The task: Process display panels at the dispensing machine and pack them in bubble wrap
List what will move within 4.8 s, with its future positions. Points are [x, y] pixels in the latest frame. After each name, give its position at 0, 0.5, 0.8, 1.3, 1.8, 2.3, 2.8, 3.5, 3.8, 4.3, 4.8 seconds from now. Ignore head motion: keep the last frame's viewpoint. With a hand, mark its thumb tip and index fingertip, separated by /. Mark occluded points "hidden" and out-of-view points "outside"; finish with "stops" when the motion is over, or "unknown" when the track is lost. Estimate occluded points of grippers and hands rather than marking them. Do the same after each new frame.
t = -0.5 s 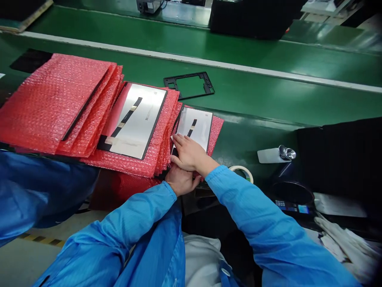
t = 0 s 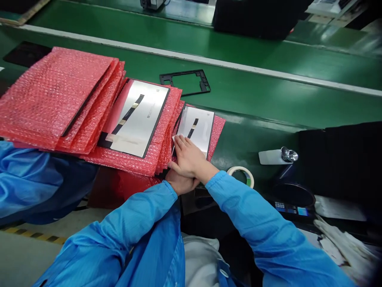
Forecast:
right hand: [166, 167]/[176, 142] [162, 168]/[173, 145] [163, 160]/[172, 140] [166, 163]/[173, 143] [169, 163]/[175, 145] [175, 159]/[179, 141] [169, 156]/[177, 138] [169, 160]/[176, 142] [169, 163]/[176, 144] [169, 159]/[177, 140] [168, 164]/[178, 143]

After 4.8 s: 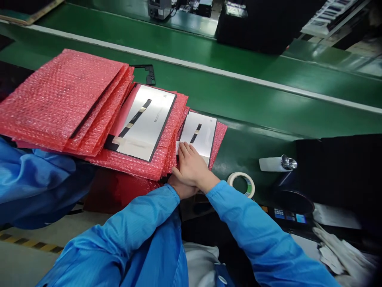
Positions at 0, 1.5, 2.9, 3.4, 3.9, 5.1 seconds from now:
left hand: [202, 178]/[202, 164] [244, 220]/[264, 226] [235, 101]/[246, 84] outside outside [231, 225]/[235, 222]
right hand: [169, 168]/[179, 148] outside unknown

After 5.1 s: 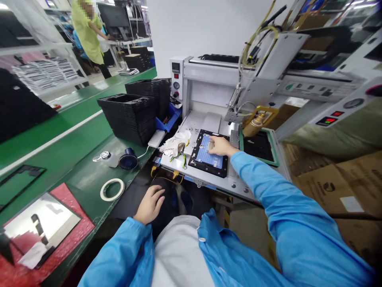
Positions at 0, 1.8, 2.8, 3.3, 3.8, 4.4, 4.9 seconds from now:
blue cover plate with metal handle: [211, 151] hidden hidden hidden [182, 165] stops
small white wipe: [33, 255] [33, 255] [33, 255] [33, 255] [33, 255] [31, 255] [50, 229]
right hand: [210, 152]/[209, 137] outside outside outside [157, 220]/[156, 220] [168, 216]/[169, 216] [170, 216]/[171, 217]

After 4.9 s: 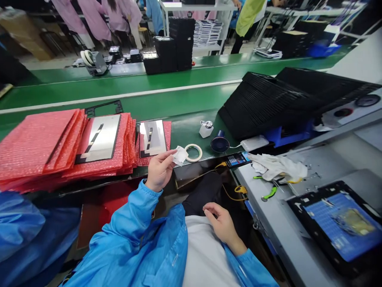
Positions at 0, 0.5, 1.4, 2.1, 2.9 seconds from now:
small white wipe: [180, 155] [202, 122] [211, 123] [199, 123] [186, 122]
left hand: [175, 156]/[175, 151] [194, 125]/[197, 122] [207, 129]/[210, 128] [212, 130]/[214, 129] [184, 126]/[188, 119]
right hand: [206, 210]/[203, 209] [207, 213]/[205, 212] [199, 212]/[199, 210] [213, 218]/[210, 215] [215, 218]/[214, 217]

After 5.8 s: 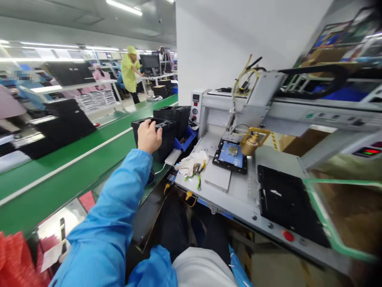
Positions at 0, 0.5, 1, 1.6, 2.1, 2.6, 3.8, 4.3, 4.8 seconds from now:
green-rimmed fixture cover: hidden [325, 216] hidden hidden [285, 196] [289, 192] stops
black plastic tablet frame: [153, 123] [196, 151] [243, 181] [280, 194] hidden hidden hidden hidden hidden
black plastic tablet frame: [289, 201] [289, 201] [298, 195] outside outside [214, 191] [65, 188] stops

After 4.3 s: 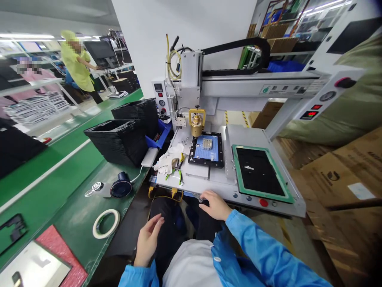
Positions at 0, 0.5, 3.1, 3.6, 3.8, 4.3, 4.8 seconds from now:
blue cover plate with metal handle: [207, 147] [207, 147] hidden [265, 232] [280, 218] [267, 212] [215, 166]
black plastic tablet frame: [112, 127] [112, 127] [112, 127] [112, 127] [136, 118] [205, 160] [197, 161]
left hand: [162, 221]/[162, 215] [162, 218]/[162, 212] [107, 156]/[100, 149] [125, 123]/[121, 127] [147, 142]/[144, 130] [198, 175]/[202, 168] [188, 186]/[191, 178]
right hand: [201, 205]/[200, 201] [205, 155]/[205, 151] unknown

